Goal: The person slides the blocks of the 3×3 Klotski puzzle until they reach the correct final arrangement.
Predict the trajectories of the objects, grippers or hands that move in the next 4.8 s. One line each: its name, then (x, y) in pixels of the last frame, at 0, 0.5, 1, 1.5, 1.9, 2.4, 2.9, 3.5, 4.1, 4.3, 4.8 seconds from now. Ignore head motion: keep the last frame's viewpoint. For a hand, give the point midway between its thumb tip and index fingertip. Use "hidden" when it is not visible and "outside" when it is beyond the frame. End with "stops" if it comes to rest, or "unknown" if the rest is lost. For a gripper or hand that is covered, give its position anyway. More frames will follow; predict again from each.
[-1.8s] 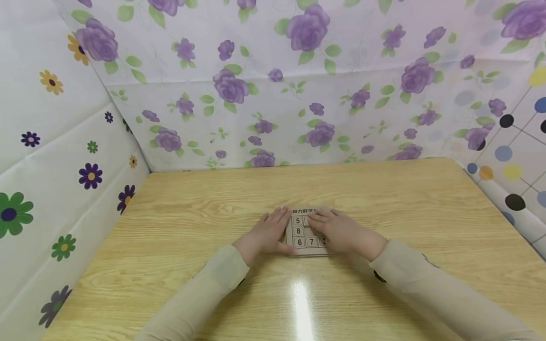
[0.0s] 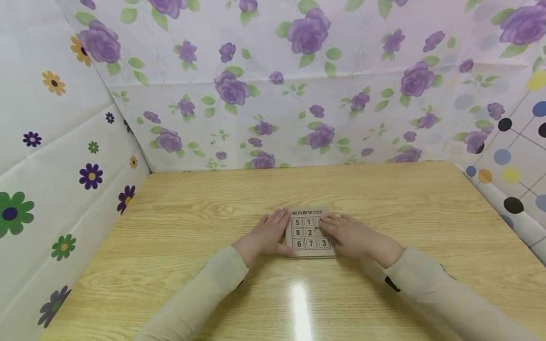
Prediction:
wooden tile numbered 1: (309, 222) (309, 222) (309, 222) (309, 222) (309, 222) (309, 222) (309, 222) (309, 222) (308, 221) (307, 222) (297, 222)
wooden tile numbered 2: (310, 232) (310, 232) (313, 232) (321, 232) hidden hidden hidden hidden hidden hidden hidden
right hand: (322, 229) (318, 233) (316, 240) (323, 239) (304, 241) (310, 241) (304, 234) (299, 242) (305, 237) (308, 233) (297, 234)

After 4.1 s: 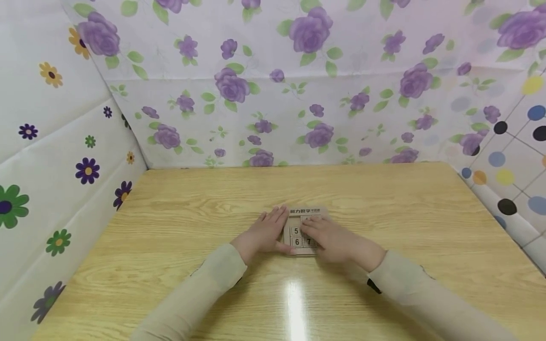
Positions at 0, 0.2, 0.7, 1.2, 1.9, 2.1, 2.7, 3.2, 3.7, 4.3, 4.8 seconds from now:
wooden tile numbered 1: (306, 220) (305, 221) (295, 220) stops
right hand: (303, 235) (306, 231) (296, 232) (306, 229) (316, 227) (313, 228) (307, 230) (318, 243) (317, 234) (308, 241) (318, 240)

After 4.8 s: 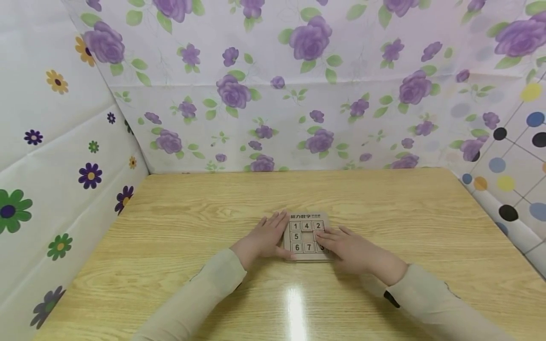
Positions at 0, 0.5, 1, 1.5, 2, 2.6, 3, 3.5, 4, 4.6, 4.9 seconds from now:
wooden tile numbered 2: (318, 225) (318, 225) (318, 225) (318, 226) (307, 226) stops
wooden tile numbered 3: (322, 248) (322, 248) (322, 248) (322, 248) (322, 248) (322, 248) (322, 248) (322, 248) (322, 248) (320, 240) (319, 236)
right hand: (319, 244) (311, 235) (312, 246) (322, 232) (314, 234) (321, 242) (323, 246) (321, 241) (319, 237) (322, 249) (320, 246)

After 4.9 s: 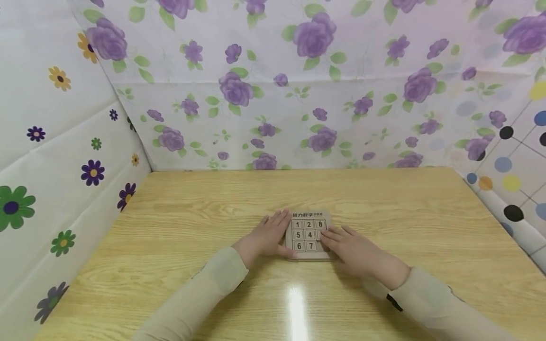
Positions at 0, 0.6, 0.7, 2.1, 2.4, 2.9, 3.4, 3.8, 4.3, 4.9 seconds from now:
wooden tile numbered 5: (299, 235) (299, 235) (299, 235) (299, 235) (299, 235) (298, 235) (308, 235) stops
wooden tile numbered 7: (311, 246) (313, 245) (316, 246) hidden hidden hidden hidden hidden (322, 244) hidden
right hand: (322, 245) (316, 258) (319, 258) (316, 256) (315, 259) (303, 251) (309, 248) (309, 254) (317, 264) (313, 246)

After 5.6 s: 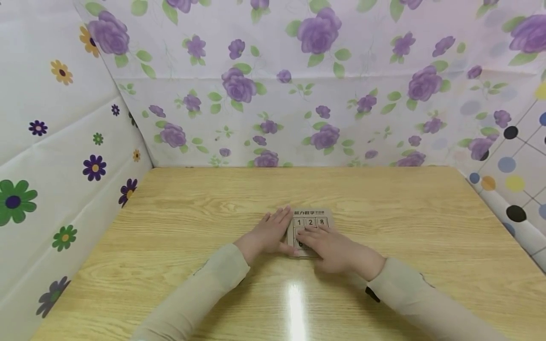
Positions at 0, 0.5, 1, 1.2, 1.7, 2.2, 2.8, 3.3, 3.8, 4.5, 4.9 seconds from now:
wooden tile numbered 4: (312, 243) (311, 243) (311, 233) stops
wooden tile numbered 7: hidden hidden hidden hidden (323, 243) (314, 243) stops
right hand: (302, 245) (316, 255) (314, 246) (316, 246) (328, 254) (317, 255) (319, 246) (317, 254) (322, 246) (324, 233) (324, 242)

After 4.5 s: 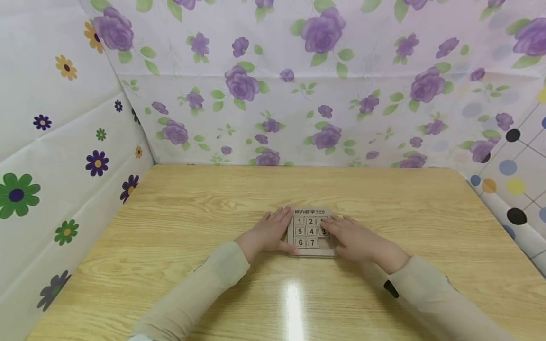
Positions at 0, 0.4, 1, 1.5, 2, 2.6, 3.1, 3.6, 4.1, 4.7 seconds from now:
wooden tile numbered 7: (312, 242) (312, 242) (312, 242) (312, 242) (312, 242) (312, 242) (312, 242) (314, 242) (323, 243) hidden
right hand: (324, 232) (324, 241) (323, 238) (315, 248) (314, 252) (320, 248) (316, 254) (316, 252) (324, 246) (314, 241)

